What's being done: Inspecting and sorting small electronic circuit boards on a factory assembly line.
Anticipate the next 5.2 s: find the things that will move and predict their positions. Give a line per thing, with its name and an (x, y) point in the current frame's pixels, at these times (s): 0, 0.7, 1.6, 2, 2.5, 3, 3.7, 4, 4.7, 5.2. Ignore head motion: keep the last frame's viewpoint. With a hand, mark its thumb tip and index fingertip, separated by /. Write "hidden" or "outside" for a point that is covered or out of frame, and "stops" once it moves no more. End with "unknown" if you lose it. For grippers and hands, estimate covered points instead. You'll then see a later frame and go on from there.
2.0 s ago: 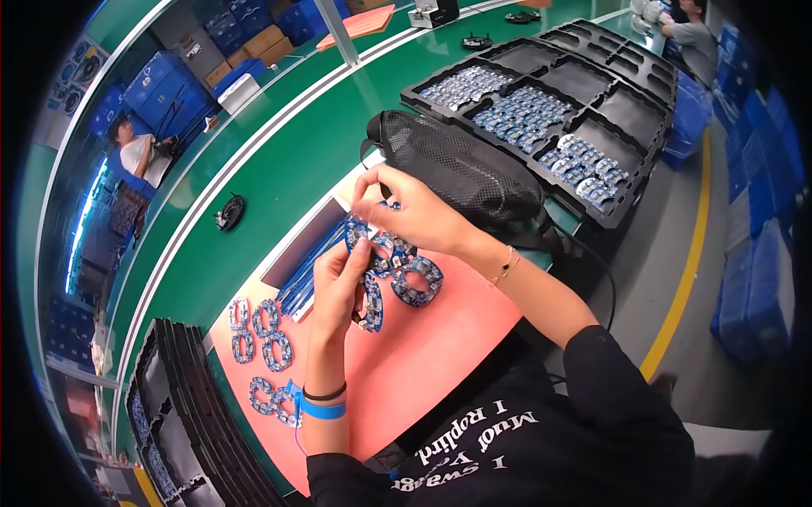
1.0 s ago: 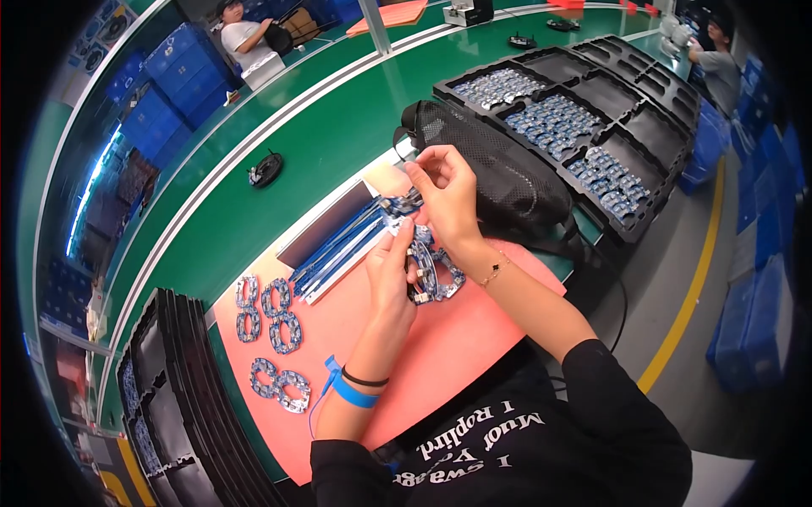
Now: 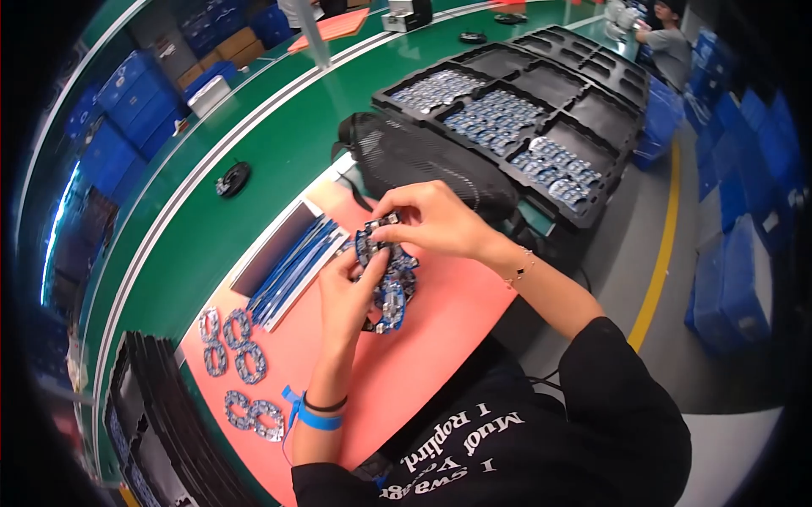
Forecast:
curved blue circuit board pieces: (376, 237) (588, 131) (590, 166) (588, 166) (587, 167) (595, 166) (591, 164) (582, 166) (596, 158) (596, 158)
curved blue circuit board pieces: (390, 305) (403, 305) (397, 308) (399, 308) (399, 308) (399, 308) (399, 308) (410, 309) (416, 259) (417, 217)
left hand: (384, 254)/(386, 253) (406, 250)/(415, 250) (386, 253)/(409, 257) (388, 251)/(409, 258) (389, 252)/(413, 258) (392, 252)/(412, 260) (386, 251)/(410, 257) (394, 249)/(418, 253) (362, 201)/(408, 209) (358, 184)/(376, 181)
right hand: (377, 237)/(380, 222) (592, 117)/(593, 117) (599, 157)/(598, 154) (600, 165)/(594, 157) (605, 175)/(592, 160) (615, 170)/(609, 155) (609, 165)/(603, 155) (600, 162)/(591, 154) (413, 224)/(412, 244) (404, 194)/(402, 219)

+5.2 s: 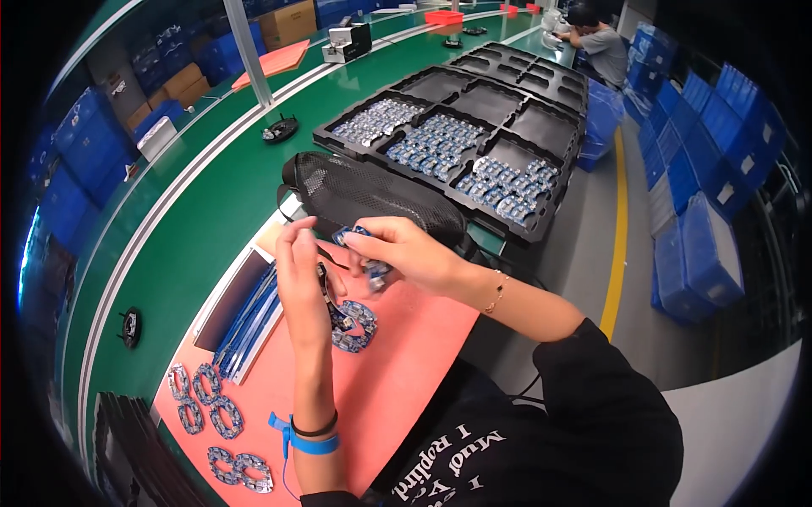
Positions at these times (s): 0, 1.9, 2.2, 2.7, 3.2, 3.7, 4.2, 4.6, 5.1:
curved blue circuit board pieces: (365, 257) (517, 157) (518, 155) (515, 156) (516, 155) (516, 157) (513, 156) (511, 155) (519, 157)
left hand: (304, 230)/(322, 225) (347, 255)/(330, 231) (352, 253)/(334, 231) (353, 252)/(334, 229) (355, 251)/(335, 228) (354, 251)/(335, 228) (337, 248)/(323, 225) (281, 250)/(285, 227) (256, 316)/(261, 291)
right hand: (350, 236)/(351, 260) (520, 157)/(523, 143) (514, 161)/(517, 146) (514, 161)/(522, 146) (527, 162)/(523, 144) (536, 162)/(515, 154) (533, 163)/(513, 149) (529, 158)/(506, 142) (544, 160)/(524, 153)

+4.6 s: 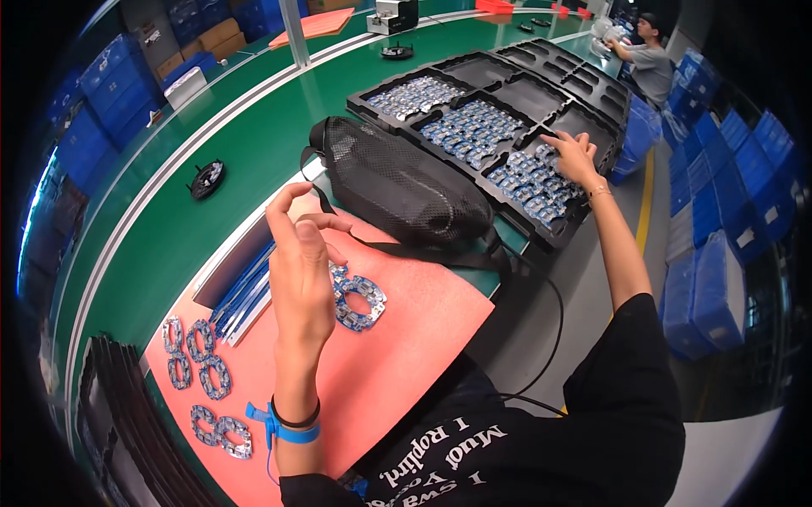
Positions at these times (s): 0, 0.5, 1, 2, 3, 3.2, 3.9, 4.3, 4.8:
curved blue circuit board pieces: (547, 155) (554, 159) (558, 157) (562, 162) (562, 162) (562, 162) (562, 162) hidden hidden
blue circuit board panel: (341, 288) (341, 288) (341, 288) (345, 292) (338, 309) (358, 314) (368, 291) (374, 284) (379, 286)
curved blue circuit board pieces: hidden hidden hidden hidden (382, 228) (362, 244) (459, 209) (551, 147) (546, 154)
left hand: (299, 216)/(307, 191) (262, 281)/(271, 254) (333, 319)/(315, 278) (299, 242)/(304, 265) (327, 251)/(337, 249) (348, 260)/(356, 259) (348, 278)/(365, 289) (358, 269)/(373, 282) (363, 271)/(378, 284)
right hand: (565, 162)/(544, 141) (580, 166)/(560, 156) (580, 160)/(563, 147) (363, 277)/(359, 254) (398, 191)/(377, 208) (367, 215)/(355, 216) (482, 181)/(462, 193) (549, 124)/(553, 128) (553, 143)/(547, 141)

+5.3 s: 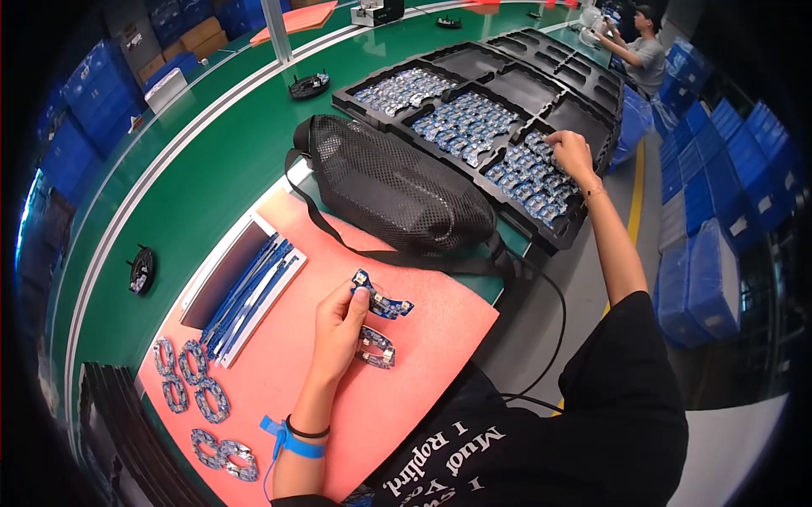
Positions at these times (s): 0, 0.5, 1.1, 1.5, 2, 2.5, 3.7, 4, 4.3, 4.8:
blue circuit board panel: (382, 300) (390, 317) (339, 294) (357, 317) (339, 266) (335, 268) (357, 299) (422, 277) (604, 125) (590, 149)
left hand: (366, 287)/(378, 299) (386, 298)/(353, 251) (289, 270)/(315, 255) (308, 261)/(339, 299) (302, 266)/(320, 259) (326, 273)/(332, 257) (342, 273)/(364, 259) (352, 281)/(374, 272) (364, 285)/(375, 280) (368, 296)/(379, 292)
right hand: (560, 145)/(550, 139) (400, 315)/(365, 284) (349, 309)/(350, 298) (351, 278)/(351, 318) (347, 237)/(346, 236) (337, 255)/(338, 245) (390, 308)/(377, 304) (455, 263)/(450, 262) (603, 128)/(603, 125) (592, 152)/(593, 150)

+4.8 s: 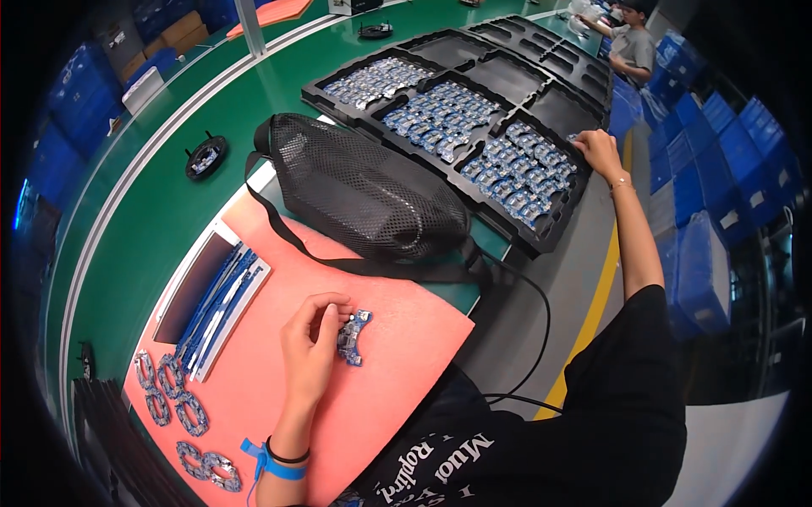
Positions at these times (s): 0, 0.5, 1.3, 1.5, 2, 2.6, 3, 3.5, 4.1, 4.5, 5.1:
blue circuit board panel: (575, 139) (579, 141) (575, 141) (573, 139) (572, 139) (573, 140) (572, 138) (574, 140) (571, 138) (570, 139) (591, 135)
small curved blue circuit board: (351, 336) (351, 336) (351, 336) (351, 336) (351, 336) (351, 336) (351, 336) (351, 336) (350, 336) (350, 336) (362, 292)
right hand: (577, 143)/(578, 141) (595, 146)/(587, 143) (584, 152)/(581, 148) (582, 151)/(582, 152) (580, 145)/(579, 143) (585, 146)/(581, 146) (579, 144)/(565, 135) (589, 149)/(576, 136) (583, 150)/(571, 137) (583, 149)/(572, 137) (416, 355)/(387, 325)

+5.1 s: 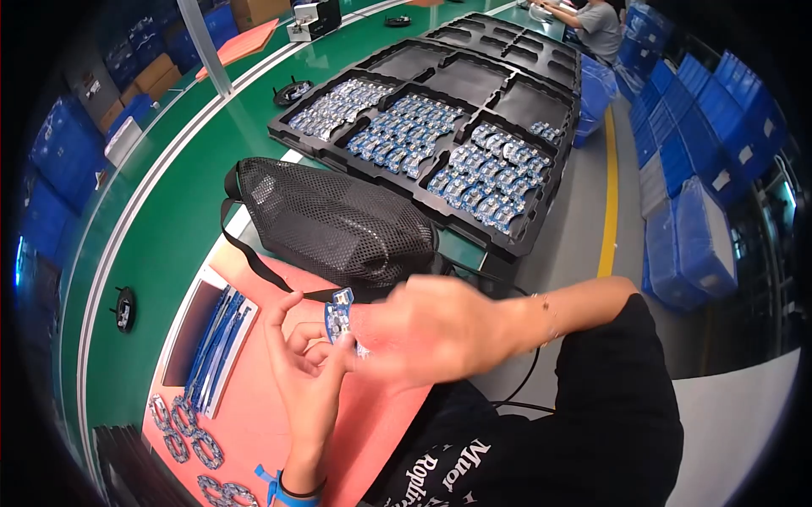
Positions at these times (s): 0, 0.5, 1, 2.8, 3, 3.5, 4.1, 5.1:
small curved blue circuit board: (340, 322) (479, 128) (529, 123) (535, 126) (530, 128) (533, 129) (532, 127) (527, 152)
figure-eight blue circuit board panel: (195, 430) (195, 430) (195, 430) (188, 425) (176, 432) (173, 438) (207, 408) (281, 362)
left hand: (350, 339)/(298, 294) (385, 342)/(386, 329) (395, 345)/(400, 338) (201, 434)/(159, 419) (195, 434)/(152, 417) (201, 440)/(148, 415) (240, 449)/(167, 410) (247, 343)/(256, 333)
right hand: (400, 375)/(364, 352) (497, 139)/(487, 133) (533, 121)/(526, 117) (556, 129)/(539, 115) (547, 133)/(529, 122) (549, 138)/(526, 127) (551, 140)/(528, 126) (261, 315)/(268, 331)

